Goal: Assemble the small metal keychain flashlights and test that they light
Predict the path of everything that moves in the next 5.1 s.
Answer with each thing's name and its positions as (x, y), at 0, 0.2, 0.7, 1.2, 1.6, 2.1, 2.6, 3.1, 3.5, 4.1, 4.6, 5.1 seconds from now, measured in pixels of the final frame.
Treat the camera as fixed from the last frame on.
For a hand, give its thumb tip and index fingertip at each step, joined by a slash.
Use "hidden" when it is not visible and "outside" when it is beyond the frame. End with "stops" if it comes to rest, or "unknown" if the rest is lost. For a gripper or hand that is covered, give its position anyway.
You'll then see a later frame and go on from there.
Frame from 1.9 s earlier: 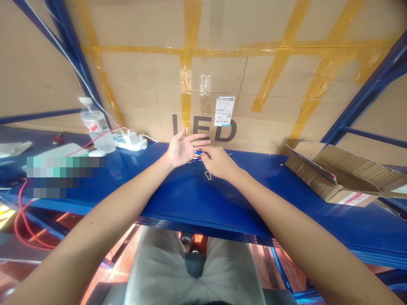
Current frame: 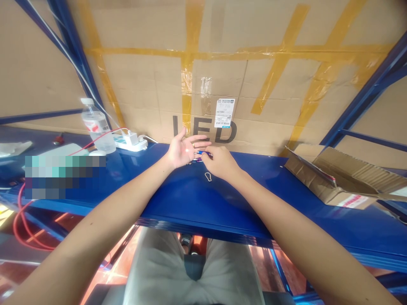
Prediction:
blue keychain flashlight: (202, 152) (202, 152) (202, 153) (202, 153) (209, 154) (199, 159) (194, 161) (198, 163) stops
left hand: (185, 127)/(207, 136) (185, 127)/(207, 136) (186, 127)/(207, 137) (186, 127)/(207, 137) (207, 151)/(207, 149) (191, 156)/(193, 156) (187, 161)/(189, 162) (169, 172)/(163, 166) (201, 154)/(201, 151) (186, 167)/(185, 165) (188, 166)/(190, 165) (205, 154)/(204, 154)
right hand: (204, 153)/(198, 153) (205, 152)/(199, 154) (205, 153)/(198, 156) (204, 153)/(197, 154) (208, 157)/(205, 151) (211, 157)/(209, 156) (206, 161)/(204, 162) (217, 157)/(213, 158) (204, 158)/(204, 155) (207, 160)/(208, 161) stops

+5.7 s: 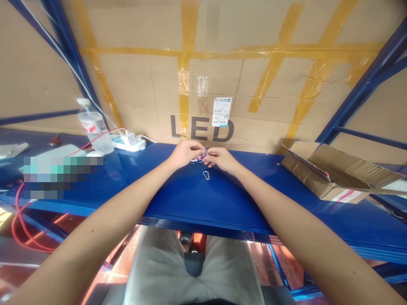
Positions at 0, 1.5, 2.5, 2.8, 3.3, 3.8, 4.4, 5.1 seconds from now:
left hand: (206, 152)/(206, 152) (183, 163)/(185, 165) (202, 157)/(203, 157) (206, 157)/(209, 159) (205, 158)/(207, 160) (188, 159)/(190, 162) (188, 163)/(186, 165) (186, 165)/(187, 164)

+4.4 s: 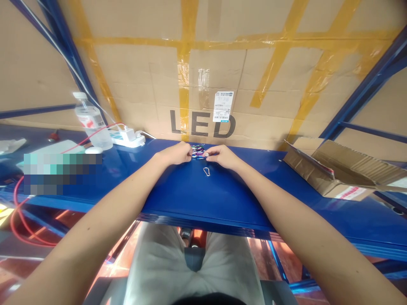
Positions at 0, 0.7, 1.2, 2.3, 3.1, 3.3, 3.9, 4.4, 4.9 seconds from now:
silver keychain flashlight: (206, 153) (206, 154) (206, 152) (193, 135) (187, 139) (192, 142) (200, 152) (202, 151) (203, 147)
left hand: (188, 159)/(186, 161) (186, 161)/(187, 161) (206, 152)/(207, 153) (195, 128)/(194, 128) (190, 138)/(191, 137) (196, 142)/(197, 142) (206, 155)/(206, 154) (209, 153)/(208, 155) (207, 148)/(210, 149)
right hand: (206, 159)/(203, 157) (205, 160)/(203, 157) (206, 158)/(204, 157) (221, 138)/(221, 137) (228, 154)/(223, 155) (220, 153)/(215, 152) (207, 147)/(210, 149) (209, 150)/(207, 151) (207, 148)/(212, 149)

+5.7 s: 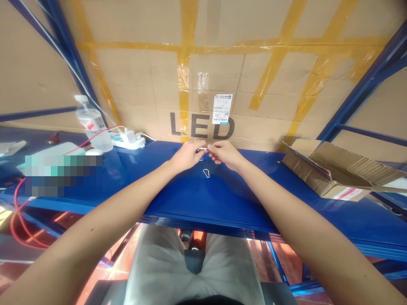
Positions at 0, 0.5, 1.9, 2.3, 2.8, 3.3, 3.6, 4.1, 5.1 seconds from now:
silver keychain flashlight: (202, 149) (202, 146) (205, 144) (207, 143) (205, 142) (199, 141) (196, 138) (197, 143) (203, 151)
small metal carabiner clip: (206, 173) (206, 173) (206, 173) (206, 173) (206, 173) (201, 172) (205, 154) (205, 151) (209, 155)
small flashlight end cap: (208, 148) (209, 146) (211, 143) (212, 143) (210, 142) (204, 140) (200, 137) (201, 141) hidden
left hand: (205, 150)/(207, 153) (208, 148)/(205, 149) (203, 140)/(201, 145) (208, 142)/(204, 146) (203, 142)/(201, 144) (200, 142)/(199, 141) (198, 141)/(199, 140) (206, 149)/(202, 152) (204, 152)/(209, 156)
right hand: (206, 147)/(210, 151) (210, 147)/(209, 149) (210, 143)/(214, 146) (212, 143)/(216, 146) (211, 146)/(212, 142) (203, 177)/(208, 173) (205, 161)/(208, 159) (201, 151)/(205, 153) (208, 156)/(209, 155)

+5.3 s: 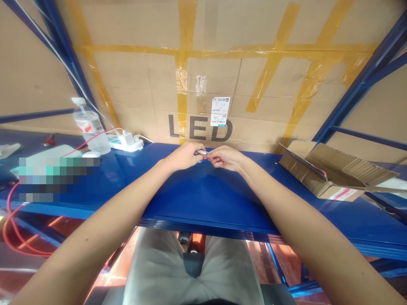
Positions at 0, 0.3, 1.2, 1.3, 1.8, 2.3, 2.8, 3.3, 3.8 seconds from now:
silver keychain flashlight: (201, 152) (203, 151) (203, 151) (199, 151) (200, 150) (208, 158) (196, 156) stops
small metal carabiner clip: (207, 156) (208, 154) (209, 154) (208, 153) (210, 163) (214, 166) hidden hidden hidden
left hand: (205, 155)/(205, 157) (202, 147)/(200, 151) (201, 149)/(200, 151) (198, 149)/(198, 151) (204, 151)/(202, 150) (206, 154)/(204, 152) (181, 128)/(201, 141) stops
right hand: (207, 158)/(208, 157) (209, 156)/(212, 155) (208, 155)/(210, 157) (207, 155)/(209, 156) (203, 156)/(205, 160) (204, 157)/(206, 160) (198, 158)/(200, 161) (200, 157)/(196, 158) (200, 156)/(194, 156)

